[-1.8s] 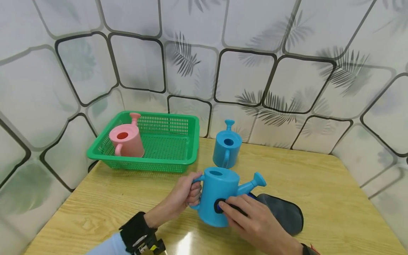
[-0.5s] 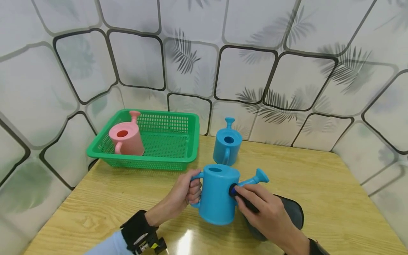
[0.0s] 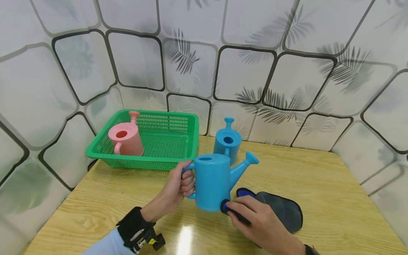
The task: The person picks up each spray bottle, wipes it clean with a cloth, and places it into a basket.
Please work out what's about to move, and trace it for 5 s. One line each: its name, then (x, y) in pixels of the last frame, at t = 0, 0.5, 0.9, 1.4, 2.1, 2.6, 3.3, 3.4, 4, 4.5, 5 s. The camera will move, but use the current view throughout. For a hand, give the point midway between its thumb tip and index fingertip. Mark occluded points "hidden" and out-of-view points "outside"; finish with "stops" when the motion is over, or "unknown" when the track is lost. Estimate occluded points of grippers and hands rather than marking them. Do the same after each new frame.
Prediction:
blue plastic watering can: (212, 183) (213, 183) (217, 192) (218, 198) (217, 193) (210, 180) (216, 191) (217, 192) (215, 196) (218, 196) (217, 191)
dark gray and blue cloth: (282, 212) (281, 211) (285, 212) (292, 215) (291, 213) (287, 211) (291, 213) (292, 213) (259, 223) (256, 225) (292, 213)
left hand: (186, 170) (187, 171) (192, 178) (195, 182) (192, 179) (183, 171) (190, 178) (191, 179) (190, 181) (192, 182) (190, 179)
right hand: (227, 211) (228, 211) (233, 202) (241, 191) (239, 192) (233, 201) (240, 195) (242, 193) (258, 181) (249, 186) (240, 193)

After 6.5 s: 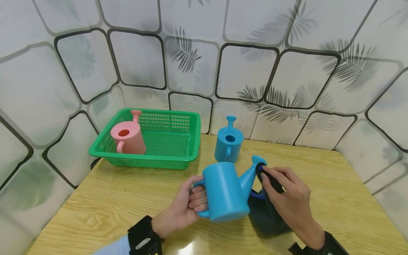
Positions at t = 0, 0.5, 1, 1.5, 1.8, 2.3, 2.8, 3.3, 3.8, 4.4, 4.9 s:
blue plastic watering can: (224, 191) (224, 185) (218, 176) (217, 174) stops
dark gray and blue cloth: (265, 217) (262, 221) (258, 219) (286, 209) (283, 209) (290, 210) (256, 224) (291, 211) (282, 209) (282, 209) (256, 224)
left hand: (197, 185) (197, 182) (191, 178) stops
right hand: (264, 173) (253, 179) (250, 181) (227, 202) (224, 206) (234, 194) (245, 188) (237, 194) (222, 209) (226, 204) (243, 189)

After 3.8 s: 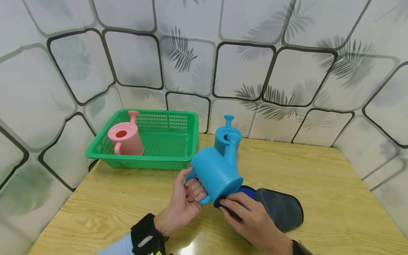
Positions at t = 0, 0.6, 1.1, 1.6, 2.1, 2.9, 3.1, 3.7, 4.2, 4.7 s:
dark gray and blue cloth: (280, 208) (280, 208) (254, 223) (255, 225) (285, 209) (279, 209) (279, 209) (286, 209) (253, 223) (254, 223)
right hand: (221, 209) (224, 204) (241, 189) (240, 190) (229, 199) (218, 210) (219, 209) (232, 199) (241, 190) (242, 189)

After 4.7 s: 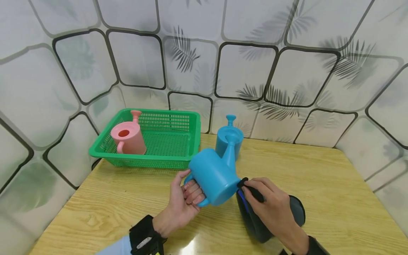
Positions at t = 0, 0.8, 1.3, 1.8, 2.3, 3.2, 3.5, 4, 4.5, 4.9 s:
blue plastic watering can: (214, 176) (216, 191) (221, 198) (220, 200) (218, 200) (222, 209) (222, 212) (220, 208) (218, 205) (222, 199)
dark gray and blue cloth: (255, 222) (276, 200) (283, 207) (293, 188) (285, 186) (276, 215) (276, 216) (288, 189) (284, 190) (268, 211)
left hand: (187, 180) (198, 185) (204, 193) (203, 195) (202, 192) (203, 202) (203, 204) (202, 199) (200, 202) (201, 215)
right hand: (244, 189) (267, 152) (239, 175) (234, 189) (234, 205) (241, 194) (240, 196) (240, 209) (241, 213) (246, 185)

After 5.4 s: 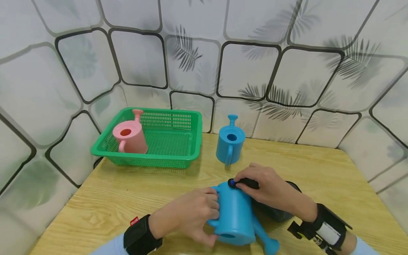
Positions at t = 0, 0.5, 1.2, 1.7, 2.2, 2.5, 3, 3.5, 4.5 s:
blue plastic watering can: (233, 213) (226, 206) (222, 194) (225, 204) (229, 211) (229, 211) (227, 207) (224, 199) (225, 203)
dark gray and blue cloth: (273, 212) (287, 194) (280, 194) (286, 193) (271, 219) (268, 216) (270, 222) (283, 195) (292, 196)
left hand: (211, 230) (210, 223) (205, 215) (205, 221) (207, 228) (207, 229) (207, 225) (204, 219) (204, 221)
right hand: (236, 185) (231, 207) (230, 222) (230, 208) (235, 190) (237, 184) (234, 194) (231, 216) (236, 200)

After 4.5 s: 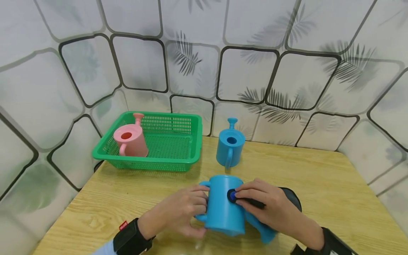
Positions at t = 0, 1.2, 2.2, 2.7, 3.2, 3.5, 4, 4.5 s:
blue plastic watering can: (225, 205) (223, 205) (221, 197) (223, 200) (224, 202) (223, 201) (221, 199) (220, 200)
dark gray and blue cloth: (291, 198) (290, 197) (281, 197) (291, 197) (268, 215) (269, 219) (284, 194) (273, 228)
left hand: (204, 223) (203, 223) (201, 214) (201, 217) (202, 219) (202, 219) (200, 216) (198, 217)
right hand: (237, 202) (238, 202) (235, 222) (240, 199) (247, 185) (245, 190) (239, 214) (243, 207)

